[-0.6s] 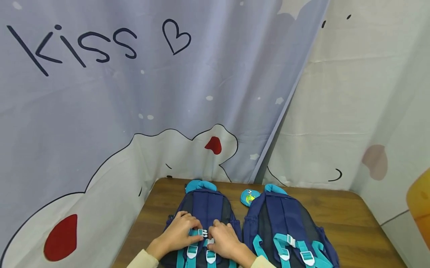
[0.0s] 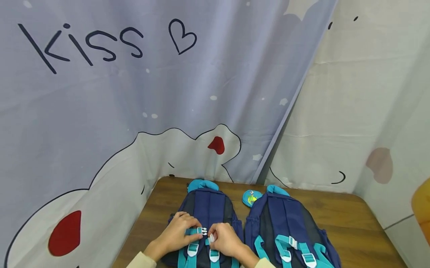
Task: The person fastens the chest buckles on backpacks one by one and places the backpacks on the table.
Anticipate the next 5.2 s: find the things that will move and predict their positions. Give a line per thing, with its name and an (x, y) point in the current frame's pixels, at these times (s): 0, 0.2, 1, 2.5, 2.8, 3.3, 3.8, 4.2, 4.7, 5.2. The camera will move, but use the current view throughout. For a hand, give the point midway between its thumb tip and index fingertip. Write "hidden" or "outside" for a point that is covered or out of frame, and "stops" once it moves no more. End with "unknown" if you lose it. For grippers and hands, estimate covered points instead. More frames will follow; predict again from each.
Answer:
right hand: (209, 240) (206, 241) (205, 236) (205, 234) stops

